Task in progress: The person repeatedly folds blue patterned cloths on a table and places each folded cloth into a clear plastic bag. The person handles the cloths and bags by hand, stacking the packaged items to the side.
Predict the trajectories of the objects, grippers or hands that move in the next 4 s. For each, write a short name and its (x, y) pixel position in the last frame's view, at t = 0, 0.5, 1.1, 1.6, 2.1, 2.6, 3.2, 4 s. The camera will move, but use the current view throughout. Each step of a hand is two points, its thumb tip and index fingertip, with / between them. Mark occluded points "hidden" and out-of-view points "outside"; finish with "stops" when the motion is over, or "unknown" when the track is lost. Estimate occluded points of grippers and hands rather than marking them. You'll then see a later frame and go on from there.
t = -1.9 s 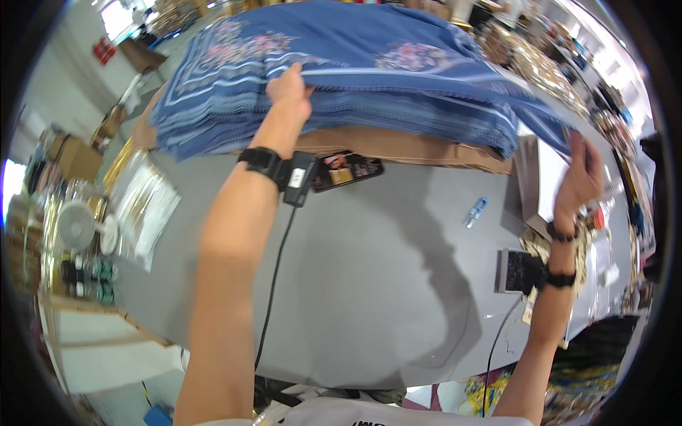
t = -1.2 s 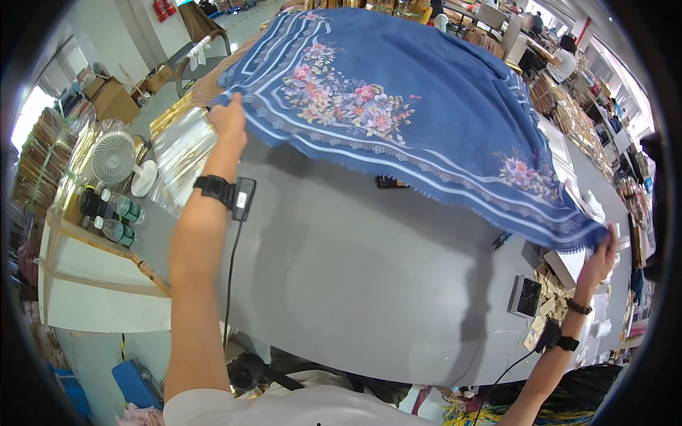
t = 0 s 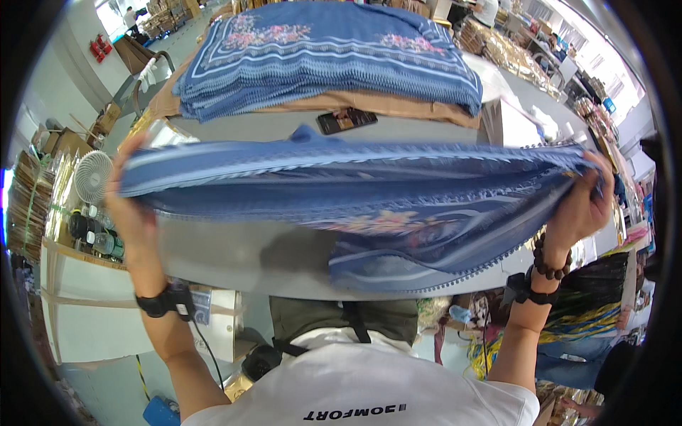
blue floral cloth: (373, 202) (321, 140) (338, 213) (337, 215) (330, 243) (330, 222) (333, 251) (377, 242)
left hand: (124, 161)/(137, 138) (64, 114)/(75, 81) (222, 287)/(225, 272) (250, 139)/(248, 142) (207, 215)/(210, 208) (225, 161)/(219, 156) (232, 259)/(222, 255) (367, 244)/(378, 221)
right hand: (587, 158)/(585, 147) (579, 100)/(564, 91) (444, 273)/(443, 275) (416, 136)/(422, 135) (449, 205)/(441, 199) (422, 148)/(428, 142) (442, 239)/(445, 232) (433, 219)/(431, 215)

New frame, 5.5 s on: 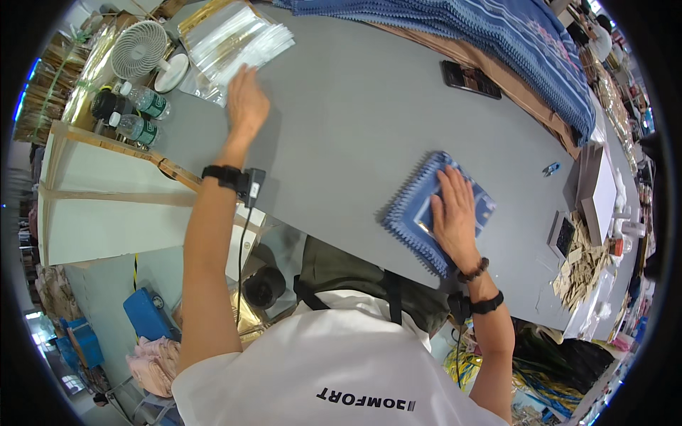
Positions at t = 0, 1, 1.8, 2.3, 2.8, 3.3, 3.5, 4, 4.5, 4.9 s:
blue floral cloth: (437, 211) (464, 211) (480, 205) (480, 205) (466, 194) (451, 219) (437, 204) (375, 224) (393, 187) (350, 183)
clear plastic bag: (237, 51) (233, 58) (357, 135) (348, 145) (363, 163) (369, 162) (376, 166) (344, 186) (368, 165) (348, 183)
left hand: (262, 85)/(261, 66) (225, 84)/(224, 82) (311, 171)/(315, 167) (300, 182)/(303, 176) (385, 210)/(406, 188) (395, 199)/(399, 180) (403, 202)/(403, 188) (399, 192)/(398, 185) (374, 223)/(361, 236) (368, 244)/(361, 248)
right hand: (437, 198)/(442, 174) (470, 195)/(480, 178) (368, 207)/(370, 188) (375, 179)/(380, 166) (444, 184)/(443, 155) (424, 211)/(428, 188) (405, 190)/(411, 164) (341, 237)/(338, 207) (355, 180)/(384, 135) (311, 198)/(332, 142)

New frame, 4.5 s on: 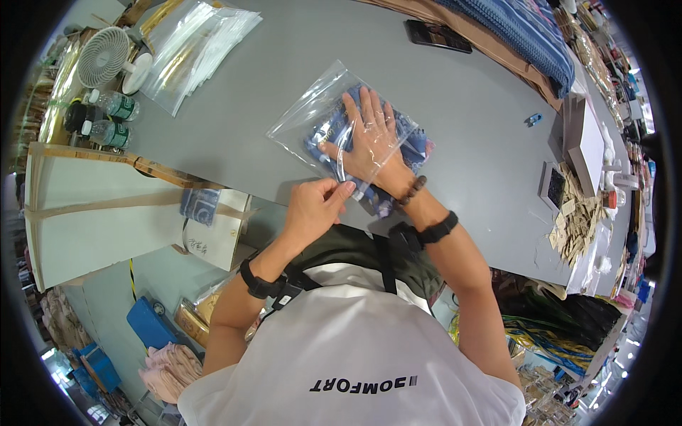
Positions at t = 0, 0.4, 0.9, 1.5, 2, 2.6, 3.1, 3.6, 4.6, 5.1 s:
blue floral cloth: (368, 147) (323, 149) (317, 154) (304, 160) (307, 160) (306, 159) (298, 189) (197, 214) hidden hidden
clear plastic bag: (339, 128) (321, 149) (318, 156) (306, 161) (309, 161) (306, 161) (293, 192) (200, 215) hidden hidden
left hand: (353, 187)/(342, 203) (350, 210)/(344, 216) (304, 170)/(291, 145) (309, 169)/(302, 131) (304, 181)/(293, 159) (334, 225)/(342, 236) (291, 235)/(296, 226) (210, 226)/(209, 228) (252, 69)/(253, 55) (471, 20)/(474, 17)
right hand: (327, 146)/(352, 97) (285, 170)/(300, 111) (327, 184)/(321, 148) (323, 198)/(322, 146) (355, 208)/(353, 168) (341, 224)/(345, 232) (379, 182)/(387, 184) (395, 168)/(402, 175) (505, 19)/(506, 16) (519, 9)/(519, 9)

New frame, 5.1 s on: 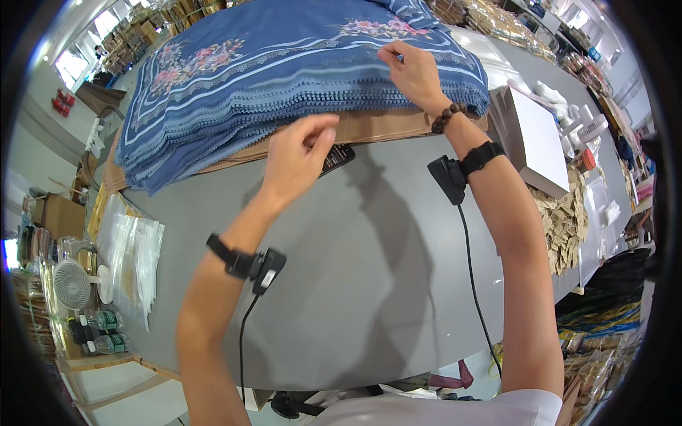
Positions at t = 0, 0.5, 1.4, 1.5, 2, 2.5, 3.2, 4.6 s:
blue floral cloth: (298, 43) (310, 38) (314, 32) (299, 38) (284, 65) (296, 70) (346, 346) (327, 274)
left hand: (325, 132)/(328, 121) (315, 60)/(305, 68) (224, 69)/(225, 69) (229, 75)/(227, 74) (146, 145)/(150, 148) (245, 137)/(241, 134) (64, 306)/(60, 284) (199, 227)/(197, 226)
right hand: (379, 55)/(380, 53) (362, 70)/(369, 60) (487, 81)/(483, 61) (517, 93)/(517, 78) (596, 134)/(593, 132) (314, 164)/(271, 136) unknown

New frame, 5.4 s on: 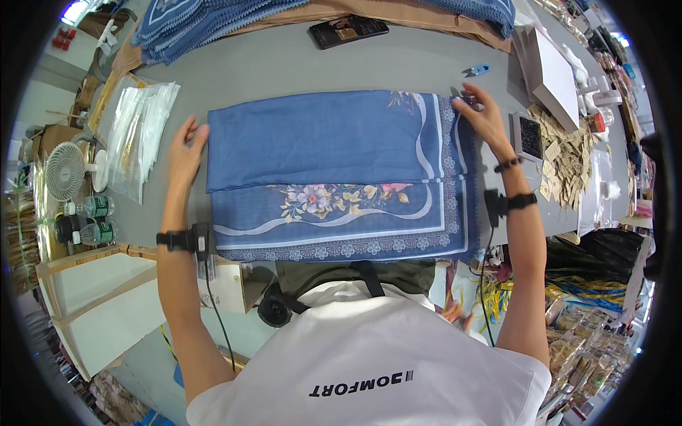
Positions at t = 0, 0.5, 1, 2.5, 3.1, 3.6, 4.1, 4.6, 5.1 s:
blue floral cloth: (339, 176) (342, 141) (345, 173) (373, 168) (400, 167) (358, 172) (382, 160) (420, 146) (415, 156)
clear plastic bag: hidden hidden hidden hidden hidden hidden (133, 134) (138, 131) (149, 146)
left hand: (206, 130)/(199, 122) (183, 150)/(174, 138) (228, 196)/(218, 190) (363, 162)/(379, 147) (395, 166)/(404, 145) (327, 177)/(309, 152) (150, 158)/(140, 149) (150, 168)/(147, 163) (183, 156)/(181, 148)
right hand: (458, 105)/(461, 98) (480, 116)/(482, 101) (470, 168)/(481, 158) (414, 147)/(413, 136) (477, 160)/(473, 154) (357, 176)/(346, 158) (376, 150)/(373, 125) (410, 139)/(415, 119) (360, 174)/(351, 159)

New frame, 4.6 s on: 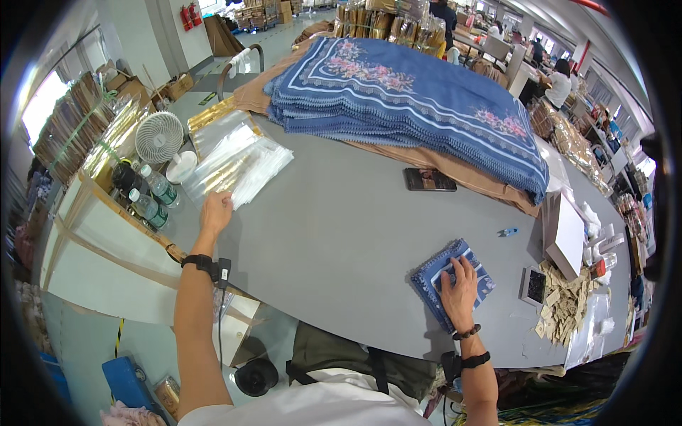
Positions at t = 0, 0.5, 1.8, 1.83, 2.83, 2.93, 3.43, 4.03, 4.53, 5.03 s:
blue floral cloth: (452, 282) (453, 284) (446, 282) (442, 280) (402, 298) (386, 302) (380, 285) (343, 277) (346, 283) (336, 280)
clear plastic bag: (237, 165) (250, 186) (332, 247) (337, 251) (350, 273) (348, 282) (356, 265) (344, 280) (347, 283) (337, 281)
left hand: (228, 201)/(228, 195) (272, 213)/(273, 206) (336, 288)/(341, 278) (348, 291)/(358, 277) (375, 254)/(373, 242) (376, 266)/(374, 260) (359, 304)/(350, 309) (345, 309)/(338, 307) (329, 291)/(326, 274) (341, 291)/(338, 260)
right hand: (447, 275)/(454, 261) (410, 288)/(409, 275) (427, 287)/(413, 272) (425, 280)/(414, 263) (369, 302)/(375, 270) (353, 317)/(352, 288) (349, 278)/(373, 243) (310, 281)/(329, 239) (344, 301)/(349, 270) (350, 322)/(362, 274)

